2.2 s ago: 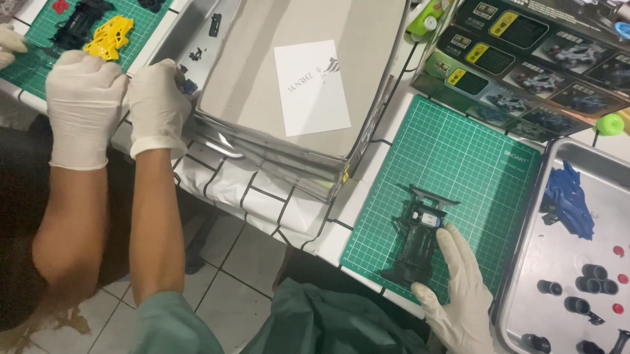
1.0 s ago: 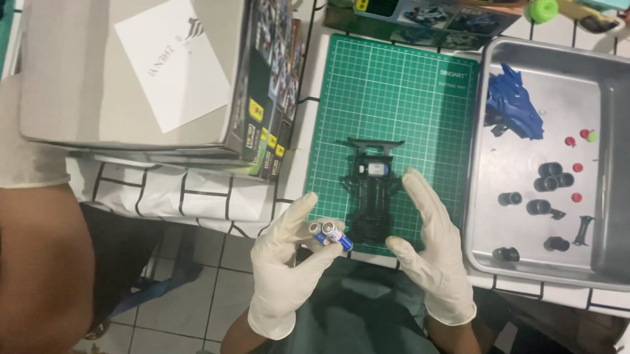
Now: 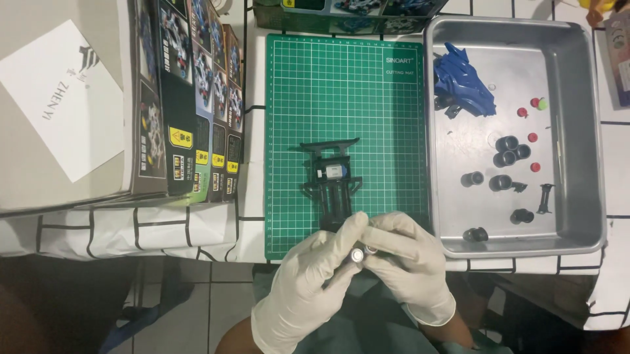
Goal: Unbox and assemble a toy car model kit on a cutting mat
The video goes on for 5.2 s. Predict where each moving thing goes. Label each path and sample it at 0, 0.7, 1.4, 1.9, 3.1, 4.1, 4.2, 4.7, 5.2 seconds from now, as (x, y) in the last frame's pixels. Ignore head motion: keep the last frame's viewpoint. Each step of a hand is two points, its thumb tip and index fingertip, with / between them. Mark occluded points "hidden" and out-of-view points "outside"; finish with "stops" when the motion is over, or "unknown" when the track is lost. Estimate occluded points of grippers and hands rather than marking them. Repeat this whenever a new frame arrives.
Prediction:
blue and white AA battery: (370, 250) (363, 195) (345, 193) stops
blue and white AA battery: (356, 256) (312, 232) (326, 234) (334, 236) (333, 230) (328, 238) (339, 234) hidden hidden
left hand: (360, 257)/(358, 220) (351, 236)/(340, 218) (351, 234)/(346, 215) (339, 225)/(349, 215) (340, 223)/(340, 225) (333, 238)/(351, 223) (346, 238)/(353, 224) (353, 242)/(356, 219) (336, 237)/(320, 224)
right hand: (363, 257)/(362, 238) (367, 187)/(375, 174) (344, 196)/(346, 172) (348, 196)/(346, 169) (348, 196)/(340, 175) (374, 201)/(369, 189) (372, 209)/(369, 198) (357, 229)/(364, 222) (370, 192)/(370, 191)

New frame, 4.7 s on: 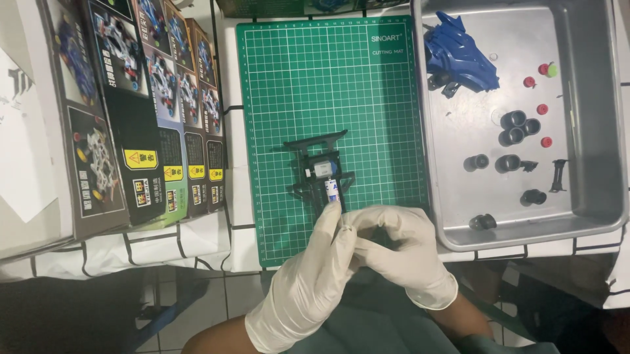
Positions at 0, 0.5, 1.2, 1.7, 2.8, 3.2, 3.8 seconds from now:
black toy car chassis: (326, 187) (326, 190) (323, 190) (324, 188) (337, 202) stops
blue and white AA battery: (333, 195) (333, 199) (332, 191) (334, 189) (351, 199) (344, 190) (337, 189)
blue and white AA battery: hidden hidden (314, 197) (318, 195) (346, 210) (344, 202) (348, 196)
left hand: (347, 249)/(344, 230) (330, 244)/(311, 231) (325, 242)/(312, 233) (322, 240)/(312, 234) (356, 279)/(349, 265) (312, 212)/(302, 172) (317, 212)/(300, 179)
right hand: (349, 237)/(356, 228) (361, 194)/(361, 194) (327, 212)/(314, 210) (324, 210)/(320, 212) (356, 245)/(381, 210) (372, 234)/(371, 221) (359, 220)/(372, 192)

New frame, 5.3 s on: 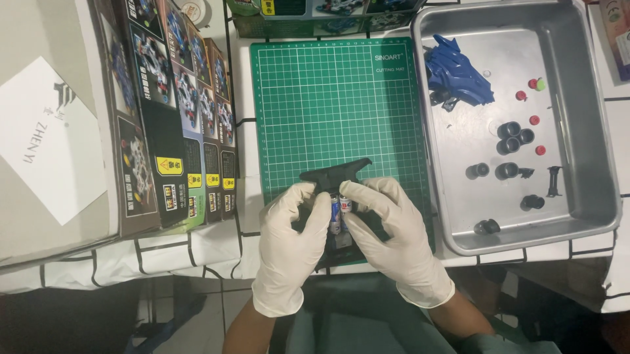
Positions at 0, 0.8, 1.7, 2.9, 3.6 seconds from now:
black toy car chassis: (340, 213) (340, 215) (340, 214) (344, 206) (353, 210)
blue and white AA battery: (335, 214) (335, 215) (334, 213) (339, 200) hidden
blue and white AA battery: (345, 209) (346, 210) (345, 209) (350, 200) (360, 204)
left hand: (325, 196)/(326, 195) (325, 200)/(323, 195) (325, 198)/(321, 191) (352, 217)/(327, 191) (343, 208)/(343, 175)
right hand: (347, 213)/(345, 187) (346, 214)/(342, 194) (347, 214)/(342, 193) (372, 206)/(360, 178) (367, 203)/(369, 177)

